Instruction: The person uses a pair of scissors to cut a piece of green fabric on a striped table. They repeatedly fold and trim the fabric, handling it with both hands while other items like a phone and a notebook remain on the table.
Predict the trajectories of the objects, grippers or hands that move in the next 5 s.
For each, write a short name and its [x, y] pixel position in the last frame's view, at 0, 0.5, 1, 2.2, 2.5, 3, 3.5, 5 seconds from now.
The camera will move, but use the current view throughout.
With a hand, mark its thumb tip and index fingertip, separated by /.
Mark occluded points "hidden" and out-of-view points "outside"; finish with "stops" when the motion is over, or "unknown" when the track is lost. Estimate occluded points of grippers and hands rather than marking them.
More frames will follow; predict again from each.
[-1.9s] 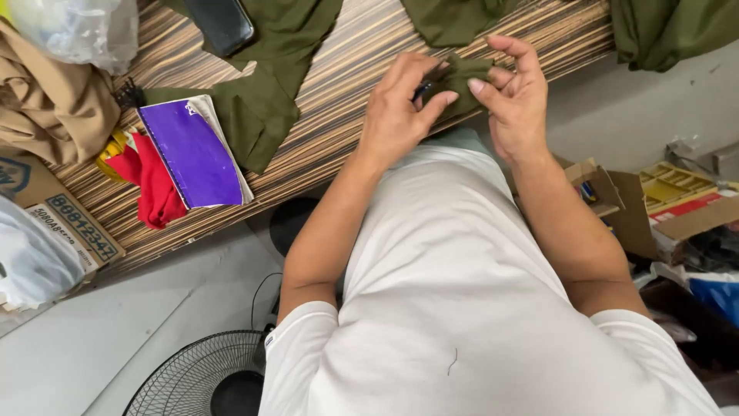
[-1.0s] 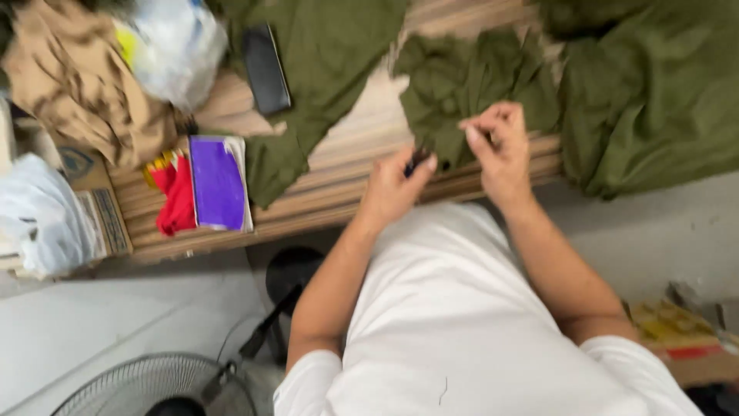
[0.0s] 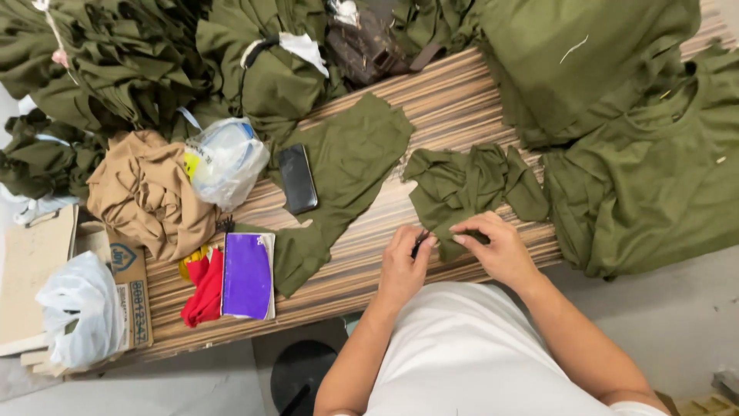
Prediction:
small thread snips with dark blue handles: [419, 242] [421, 245] [415, 248] [399, 232] [406, 235] [421, 239] [437, 244] [432, 248]
small olive green fabric piece: [451, 242] [448, 251] [446, 245] [435, 249] [443, 250] stops
left hand: [431, 238]/[429, 236] [439, 245]/[436, 234] [430, 244]/[432, 242] [413, 229]/[413, 232] [407, 248]/[405, 220] [439, 258]/[431, 227] stops
right hand: [458, 238]/[455, 231] [450, 237]/[448, 235] [450, 251]/[450, 242] [443, 233]/[441, 230] [450, 228]/[442, 229] [455, 224]/[437, 228] [456, 223]/[437, 229] [444, 251]/[434, 244]

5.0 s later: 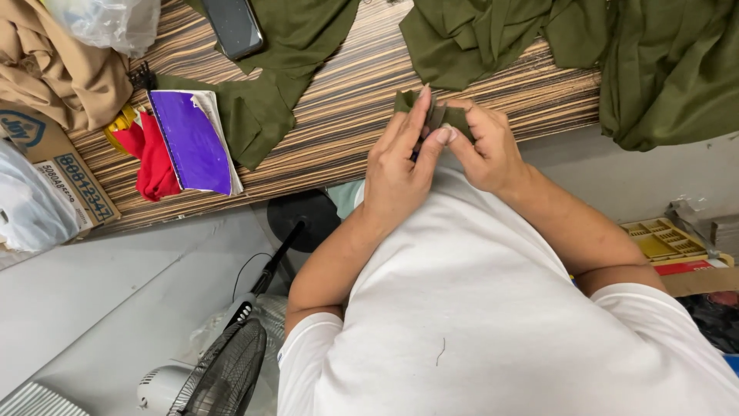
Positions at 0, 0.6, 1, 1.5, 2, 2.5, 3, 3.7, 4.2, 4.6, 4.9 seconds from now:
small thread snips with dark blue handles: [430, 125] [413, 127] [369, 123] [412, 130] [400, 138] [389, 130] [377, 129] [394, 166] [394, 146] [396, 139] [400, 142]
small olive green fabric piece: [448, 122] [451, 145] [452, 150] [446, 154] [446, 152] [447, 157] [440, 162] [466, 137] [442, 149] [437, 152] [436, 155]
left hand: [441, 134]/[426, 91] [424, 132]/[421, 93] [359, 111]/[371, 80] [435, 128]/[436, 124] [426, 126]/[430, 140] [410, 127]/[420, 139] [404, 130]/[403, 144] [420, 165]/[427, 181] [434, 152]/[423, 117] [417, 133]/[416, 130] [429, 141]/[423, 130]
right hand: [446, 124]/[433, 112] [442, 130]/[437, 111] [463, 112]/[447, 113] [456, 117]/[439, 131] [426, 150]/[438, 146] [437, 146]/[439, 143] [424, 162]/[437, 162] [487, 90]/[488, 107] [451, 123]/[445, 134] [452, 127]/[436, 138] [443, 120]/[446, 151]

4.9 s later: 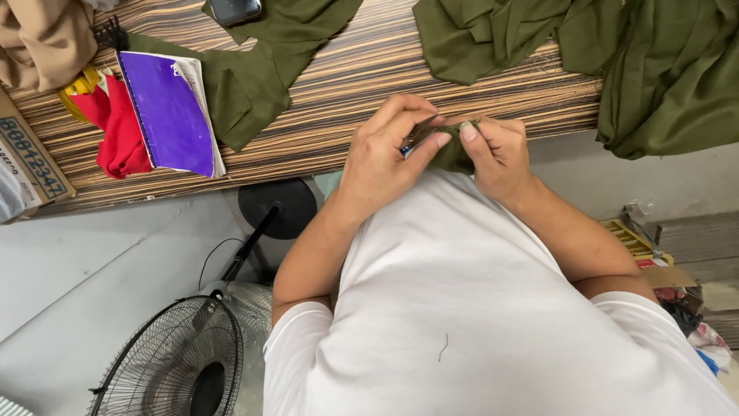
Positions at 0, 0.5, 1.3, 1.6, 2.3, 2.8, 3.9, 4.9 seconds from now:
small thread snips with dark blue handles: [417, 135] [416, 129] [394, 111] [429, 139] [416, 126] [405, 123] [449, 121] [445, 121]
small olive green fabric piece: [451, 151] [456, 150] [452, 147] [453, 149] [467, 131] [462, 131] [471, 121] [466, 127]
left hand: [447, 136]/[442, 124] [450, 136]/[435, 108] [420, 98]/[417, 88] [440, 128]/[442, 124] [455, 129]/[440, 100] [436, 111]/[435, 115] [455, 134]/[447, 90] [448, 133]/[440, 91]
right hand: [460, 115]/[459, 148] [469, 114]/[461, 148] [480, 110]/[446, 124] [466, 109]/[470, 148] [499, 103]/[489, 131] [465, 128]/[465, 110] [485, 95]/[463, 89] [464, 107]/[453, 99]

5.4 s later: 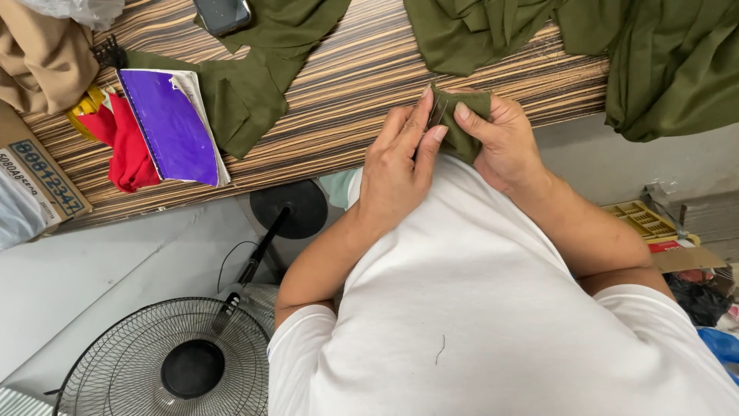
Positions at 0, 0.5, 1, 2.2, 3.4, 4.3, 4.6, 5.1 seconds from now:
small thread snips with dark blue handles: [433, 119] [433, 116] [434, 114] [438, 124] [438, 118] [419, 133] [410, 131] [404, 138]
left hand: [438, 131]/[428, 90] [435, 132]/[431, 90] [435, 130]/[431, 88] [445, 134]/[432, 91] [448, 130]/[434, 88] [446, 129]/[432, 85] [412, 115]/[424, 84] [435, 138]/[423, 99]
right hand: [453, 104]/[443, 95] [453, 102]/[444, 91] [450, 103]/[444, 91] [463, 100]/[452, 97] [456, 100]/[448, 96] [450, 108]/[445, 113] [447, 107]/[444, 113] [445, 117]/[446, 118]

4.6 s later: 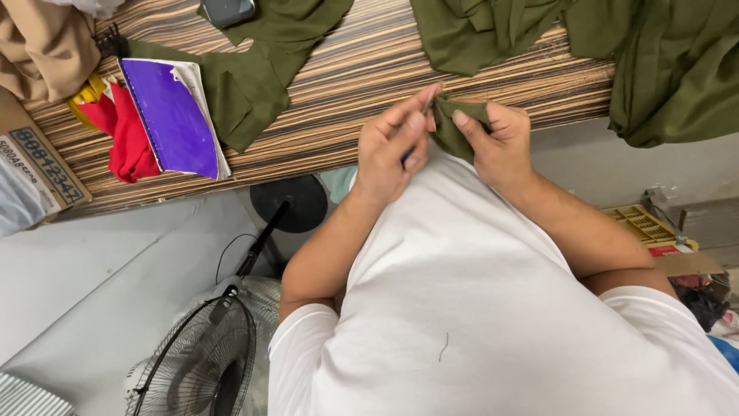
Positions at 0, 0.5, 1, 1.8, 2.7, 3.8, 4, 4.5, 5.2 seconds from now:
small thread snips with dark blue handles: [416, 129] [409, 137] [401, 117] [394, 113] [418, 126] [392, 128] [412, 130] [411, 148] [409, 142]
small olive green fabric piece: [455, 127] [460, 130] [462, 128] [461, 124] [460, 129] [456, 127] [453, 131] [461, 141] [465, 119]
left hand: [419, 113]/[431, 82] [440, 137]/[430, 97] [431, 112]/[430, 100] [419, 101]/[423, 106] [429, 113]/[429, 113] [429, 127]/[433, 103] [427, 131]/[423, 126] [449, 148]/[442, 157] [434, 141]/[427, 153]
right hand: [454, 106]/[450, 112] [451, 116]/[453, 117] [465, 107]/[458, 103] [465, 99]/[458, 97] [443, 124]/[448, 128] [448, 133]/[450, 129] [448, 130]/[448, 129] [463, 148]/[445, 148] [475, 90]/[481, 91]

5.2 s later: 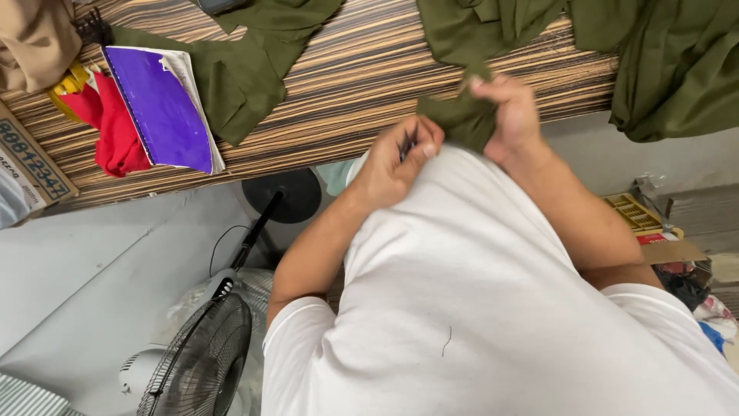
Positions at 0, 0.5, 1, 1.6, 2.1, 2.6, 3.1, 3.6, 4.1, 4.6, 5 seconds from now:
small thread snips with dark blue handles: [408, 142] [390, 135] [388, 116] [403, 119] [412, 109] [416, 120] [379, 80] [375, 93] [398, 120] [366, 107] [374, 129]
small olive green fabric piece: hidden hidden hidden hidden hidden hidden [454, 82] [443, 102] [451, 118] [447, 112] [444, 109]
left hand: [433, 142]/[426, 152] [430, 125]/[434, 94] [420, 105]/[421, 99] [430, 111]/[425, 122] [437, 103]/[435, 116] [430, 115]/[428, 124] [418, 67]/[418, 65] [399, 74]/[406, 73] [417, 102]/[410, 101] [401, 114]/[375, 69] [409, 126]/[400, 96]
right hand: [473, 87]/[479, 88] [455, 113]/[454, 107] [450, 108]/[448, 104] [443, 111]/[443, 110] [441, 103]/[446, 107] outside [463, 46]/[467, 69] [464, 61]/[444, 63] [461, 96]/[445, 87] [441, 90]/[439, 75] [439, 82]/[444, 72]

